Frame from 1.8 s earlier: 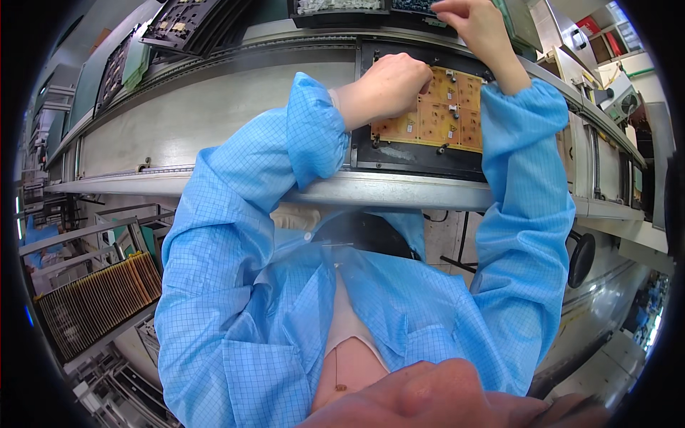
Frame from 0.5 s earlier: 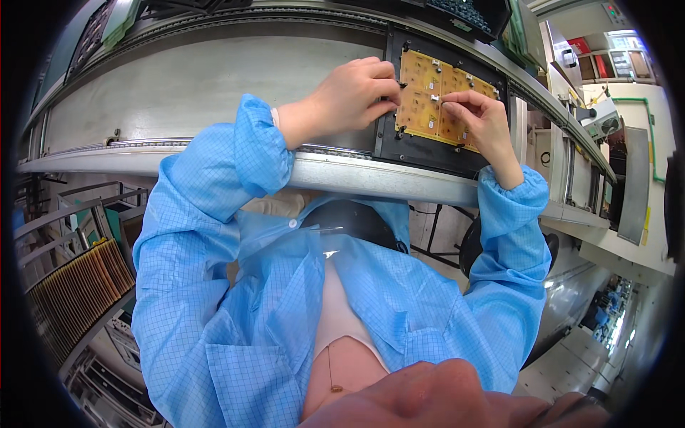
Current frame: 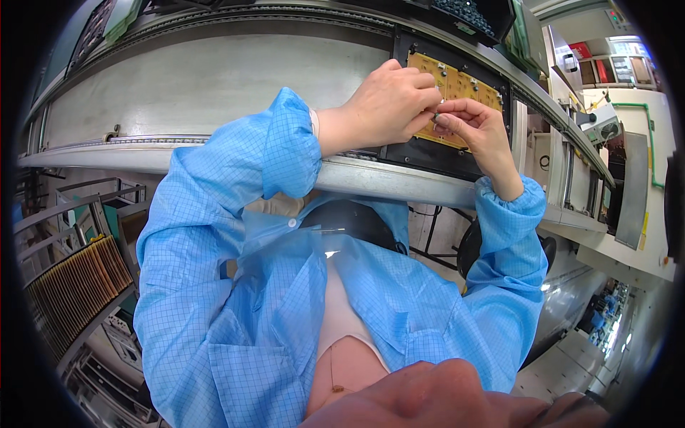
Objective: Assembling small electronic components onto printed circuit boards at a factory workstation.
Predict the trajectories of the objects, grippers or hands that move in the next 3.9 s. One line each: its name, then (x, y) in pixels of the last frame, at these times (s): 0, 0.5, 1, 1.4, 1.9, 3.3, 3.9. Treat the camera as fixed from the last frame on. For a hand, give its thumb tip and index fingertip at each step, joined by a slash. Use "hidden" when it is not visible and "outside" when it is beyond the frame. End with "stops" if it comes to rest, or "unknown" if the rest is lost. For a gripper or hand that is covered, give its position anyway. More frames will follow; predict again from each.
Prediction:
green cover sheet: hidden hidden hidden hidden outside (356, 18) (302, 52)
left hand: (427, 116)/(428, 108) (422, 85)/(413, 78) (408, 75)/(397, 71) outside outside/(137, 5) (301, 7)/outside (265, 84)/(287, 23)
right hand: (444, 115)/(438, 108) (451, 114)/(449, 105) (451, 111)/(450, 103) (521, 114)/(522, 116) (493, 112)/(496, 109) (421, 7)/(405, 4) (417, 39)/(405, 36)

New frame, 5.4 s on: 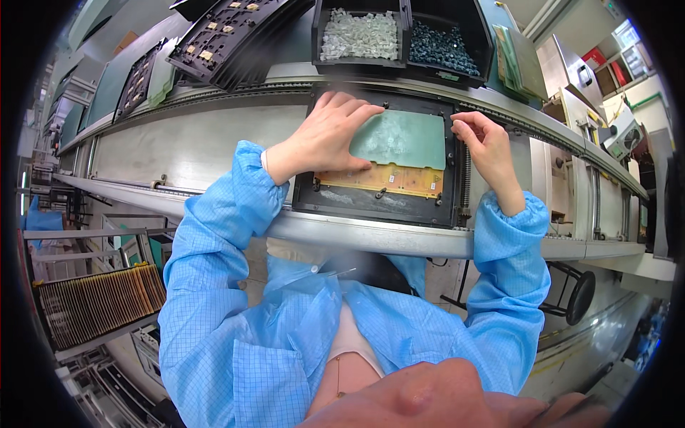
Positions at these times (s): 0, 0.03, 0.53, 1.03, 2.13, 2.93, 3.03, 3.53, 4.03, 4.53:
black carrier pallet: (378, 159) (378, 159) (411, 166) (443, 150) (520, 102) stops
yellow circuit board panel: (380, 174) (380, 174) (414, 180) (442, 146) (522, 108) stops
green cover sheet: (396, 139) (397, 139) (424, 147) (452, 134) (520, 91) stops
black carrier pallet: (225, 32) (225, 32) (225, 32) (225, 32) (270, 65) (395, 131) (395, 132) (394, 134) (412, 101) (412, 101)
left hand: (363, 161)/(380, 109) (366, 160)/(382, 108) (374, 169)/(389, 118) (361, 112)/(356, 96) (220, 98)/(222, 99) (336, 129)/(340, 130) (337, 131)/(341, 131) (340, 135)/(343, 135) (144, 148)/(123, 142) (66, 231)/(66, 247)
right hand: (458, 123)/(454, 118) (459, 122)/(455, 118) (452, 129)/(450, 121) (384, 190)/(377, 166) (506, 156)/(510, 157) (458, 134)/(457, 127) (456, 137)/(456, 128) (452, 144)/(457, 129) (483, 79)/(484, 71) (434, 56)/(428, 49)

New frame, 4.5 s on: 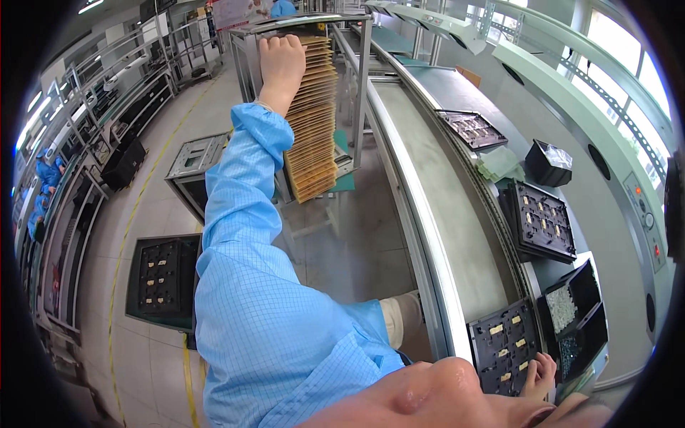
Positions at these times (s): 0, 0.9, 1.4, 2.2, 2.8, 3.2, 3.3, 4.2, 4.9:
yellow circuit board panel: (300, 45) (499, 299) (519, 335) (492, 356) (490, 362) (496, 368) stops
left hand: (305, 46)/(291, 47) (438, 295)/(450, 302) (496, 318)/(513, 296) (511, 341)/(516, 346) (496, 345)/(505, 349) (482, 330)/(487, 329) (449, 335)/(455, 330) (448, 363)/(461, 356) (456, 385)/(456, 373)
right hand: (534, 364)/(539, 356) (513, 344)/(506, 324) (503, 367)/(517, 359) (491, 420)/(498, 417) (469, 404)/(478, 400) (466, 411)/(475, 407) (454, 425)/(466, 421) outside/(464, 427) (467, 427)/(471, 420)

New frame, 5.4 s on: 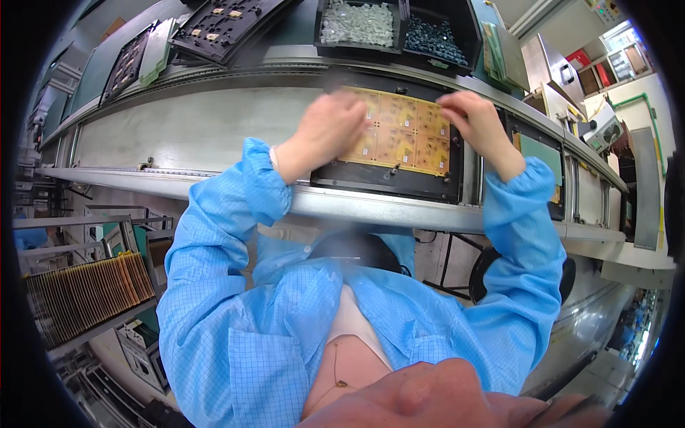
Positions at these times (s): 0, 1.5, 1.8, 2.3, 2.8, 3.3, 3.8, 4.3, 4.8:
left hand: (368, 125)/(355, 119) (363, 96)/(348, 88) (357, 116)/(350, 111) (365, 54)/(363, 50) (389, 15)/(378, 11) (374, 25)/(368, 23) (369, 39)/(372, 35) (332, 182)/(344, 172) (304, 219)/(307, 215)
right hand: (444, 114)/(444, 103) (429, 94)/(434, 93) (472, 118)/(477, 111) (459, 121)/(462, 113) (415, 120)/(416, 113) (409, 109)/(413, 99) (414, 13)/(413, 12) (418, 30)/(402, 28) (433, 32)/(415, 30)

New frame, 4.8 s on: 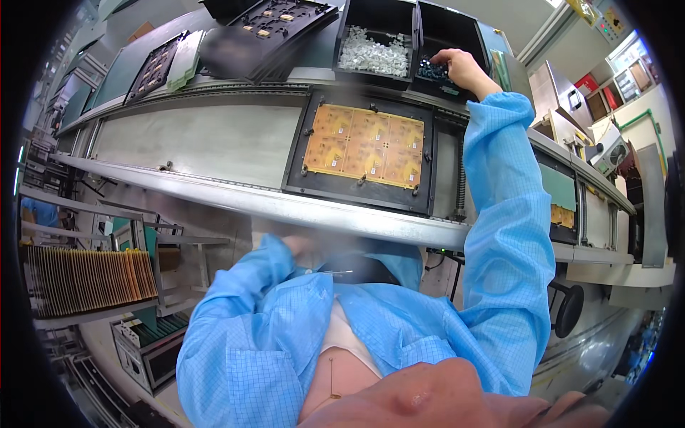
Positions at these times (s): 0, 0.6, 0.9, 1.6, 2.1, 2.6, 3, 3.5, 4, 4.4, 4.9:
small dark blue component: hidden (449, 65) (453, 68) (439, 136) (429, 136) (425, 135) (427, 135) (420, 133) (432, 128) stops
small white connector: hidden hidden hidden hidden hidden hidden (405, 60) (410, 122) stops
left hand: (312, 251)/(315, 247) (337, 231)/(341, 228) (331, 236)/(335, 232) (369, 56)/(364, 54) (387, 51)/(383, 51) (395, 63)/(392, 60) (394, 63)/(400, 57) (397, 122)/(403, 117) (407, 125)/(406, 117) (402, 124)/(402, 117) (403, 124)/(401, 121)
right hand: (450, 63)/(433, 60) (455, 66)/(451, 63) (458, 71)/(452, 68) (446, 138)/(440, 131) (436, 136)/(430, 130) (430, 136)/(424, 130) (433, 136)/(427, 130) (426, 133)/(419, 128) (437, 129)/(430, 123) stops

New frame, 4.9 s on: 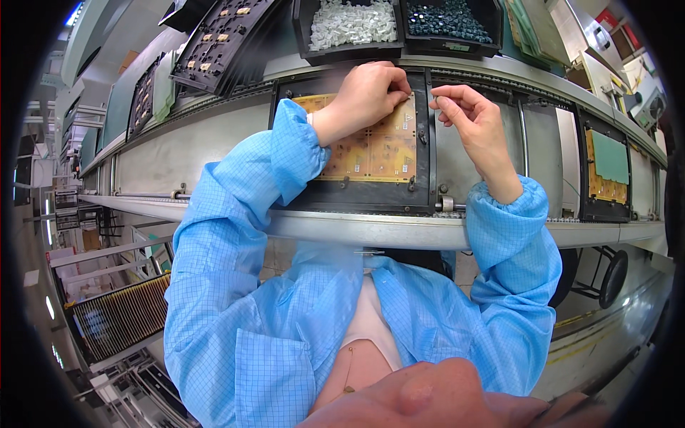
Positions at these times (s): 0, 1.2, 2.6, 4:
small white connector: hidden hidden (332, 86) (416, 137)
left hand: (403, 95)/(401, 92) (361, 39)/(362, 37) (327, 88)/(334, 84) (409, 134)/(407, 131)
right hand: (440, 98)/(432, 92) (439, 105)/(437, 100) (435, 104)/(438, 101) (448, 61)/(445, 52)

